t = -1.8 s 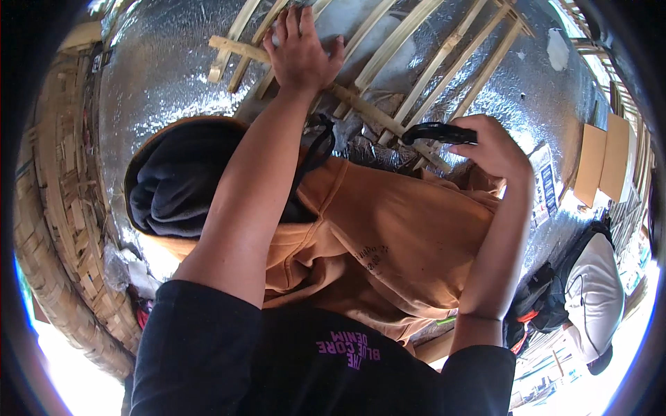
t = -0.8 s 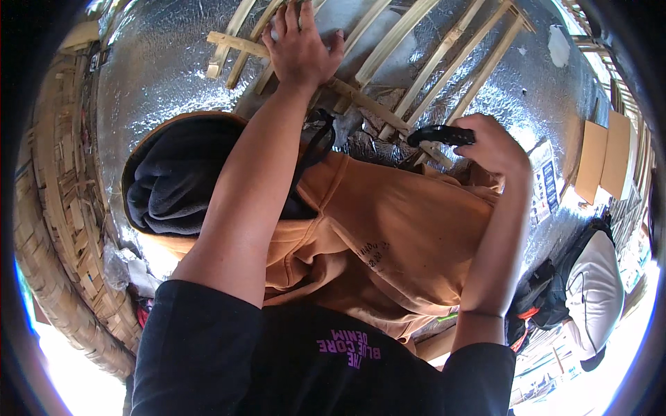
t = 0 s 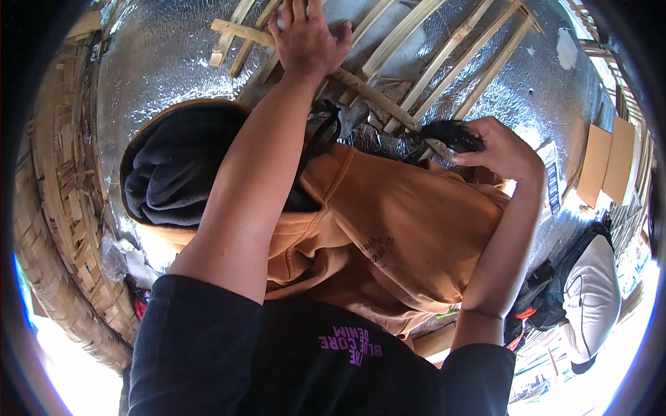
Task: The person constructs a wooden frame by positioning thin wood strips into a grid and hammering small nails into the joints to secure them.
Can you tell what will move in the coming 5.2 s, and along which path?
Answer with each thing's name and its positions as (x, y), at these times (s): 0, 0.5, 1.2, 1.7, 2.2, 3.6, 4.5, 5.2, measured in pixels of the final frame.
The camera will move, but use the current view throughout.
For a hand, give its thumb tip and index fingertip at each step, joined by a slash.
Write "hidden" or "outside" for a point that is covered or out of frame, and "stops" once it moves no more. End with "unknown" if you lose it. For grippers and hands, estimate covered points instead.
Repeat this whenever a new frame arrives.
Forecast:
black claw hammer: (456, 135) (445, 125) (446, 123) (475, 110) (441, 143) (491, 171) (493, 177) (497, 189)
left hand: (342, 21)/outside (341, 22)/outside (341, 22)/outside (343, 20)/outside (343, 26)/outside outside outside outside
right hand: (458, 158)/(452, 141) (457, 149)/(453, 135) (460, 149)/(454, 131) (458, 145)/(454, 129) (462, 158)/(460, 146) (494, 192)/(512, 178) (496, 191)/(519, 183) (497, 200)/(515, 191)

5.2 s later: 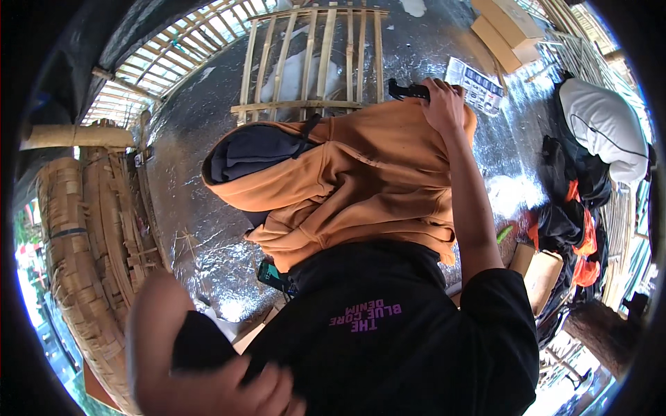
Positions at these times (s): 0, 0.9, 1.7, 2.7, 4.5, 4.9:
black claw hammer: (414, 92) (467, 105) (553, 250) (481, 177) stops
left hand: outside/(331, 368) (239, 173)/(218, 171) (209, 209)/(200, 211) (320, 86)/(305, 75) (295, 69)/(287, 65) (276, 63)/(260, 61)
right hand: (422, 97)/(423, 83) (458, 110)/(473, 110) (542, 236)/(538, 236) (469, 167)/(469, 173) stops

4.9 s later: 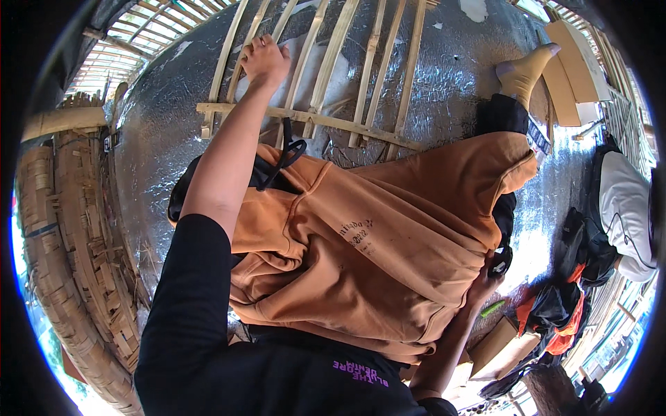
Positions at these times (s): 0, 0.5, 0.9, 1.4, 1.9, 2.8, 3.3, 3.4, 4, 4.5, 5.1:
black claw hammer: (499, 264) (503, 262) (503, 262) (501, 263) (525, 250) (411, 79) (399, 79) (384, 100) (411, 71) (390, 96) (388, 98)
wooden slat frame: (314, 52) (312, 52) (304, 44) (290, 44) (266, 56) stops
left hand: (284, 45)/(264, 39) (283, 36)/(271, 38) (272, 26)/(261, 28) (251, 41)/(240, 45) (328, 61)/(311, 55) (368, 120)/(343, 78) unknown
right hand: (491, 251)/(487, 256) (494, 251)/(490, 256) (493, 251)/(491, 253) (492, 251)/(489, 256) (510, 247)/(521, 245) (410, 103)/(420, 89) (398, 100)/(407, 85) (394, 104)/(403, 90) (405, 91)/(411, 78) (398, 98)/(403, 86) (394, 102)/(401, 89)

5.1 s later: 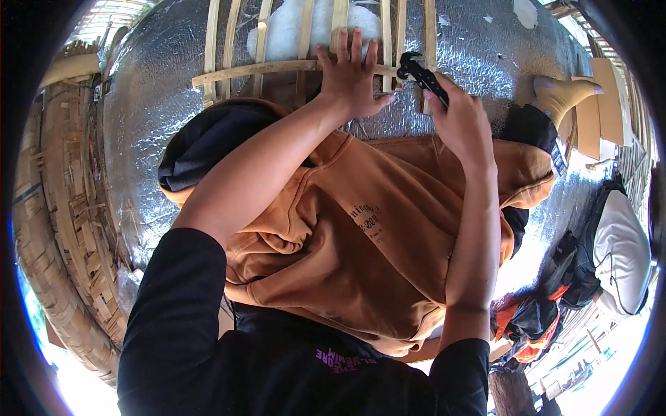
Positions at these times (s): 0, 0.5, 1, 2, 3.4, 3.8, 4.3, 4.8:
black claw hammer: (425, 79) (439, 59) (422, 77) (442, 75) (439, 58) (424, 72) (439, 62) (446, 67)
right hand: (432, 85)/(440, 72) (436, 78)/(444, 63) (431, 84)/(438, 67) (439, 86)/(443, 66) (439, 73)/(444, 54) (436, 80)/(439, 62) (436, 80)/(440, 59) (441, 79)/(446, 55)

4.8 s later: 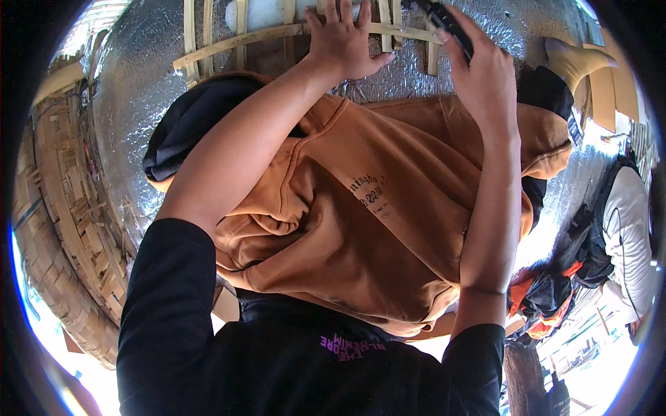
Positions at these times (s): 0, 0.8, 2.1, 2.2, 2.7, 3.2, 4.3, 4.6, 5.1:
black claw hammer: (445, 21) (436, 16) (427, 28) (432, 29) (460, 20) (430, 51) (490, 31) (461, 34) (479, 37)
right hand: (441, 33)/(444, 8) (436, 30)/(441, 13) (435, 35)/(444, 17) (439, 37)/(448, 19) (448, 35)/(459, 19) (427, 70)/(441, 48) (454, 47)/(472, 48) (443, 54)/(460, 53) (449, 52)/(467, 51)

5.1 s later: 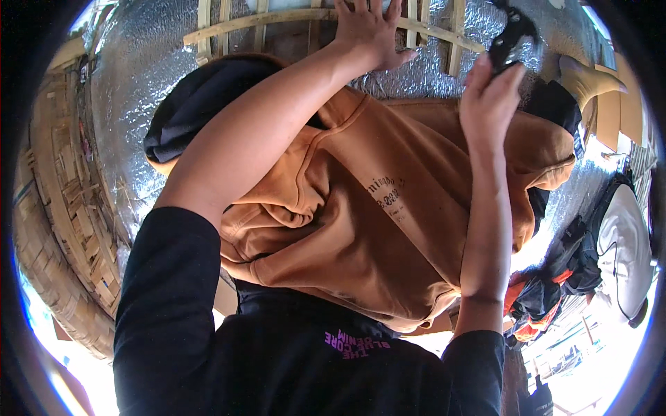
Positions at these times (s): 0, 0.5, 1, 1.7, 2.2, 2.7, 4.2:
black claw hammer: (505, 47) (472, 40) (472, 41) (464, 42) (487, 32) (455, 40) (480, 42)
right hand: (473, 56)/(490, 57) (457, 60)/(474, 60) (464, 62)/(477, 63) (457, 63)/(470, 61) (464, 51)/(481, 50) (454, 60)/(470, 58) (471, 60)/(484, 58)

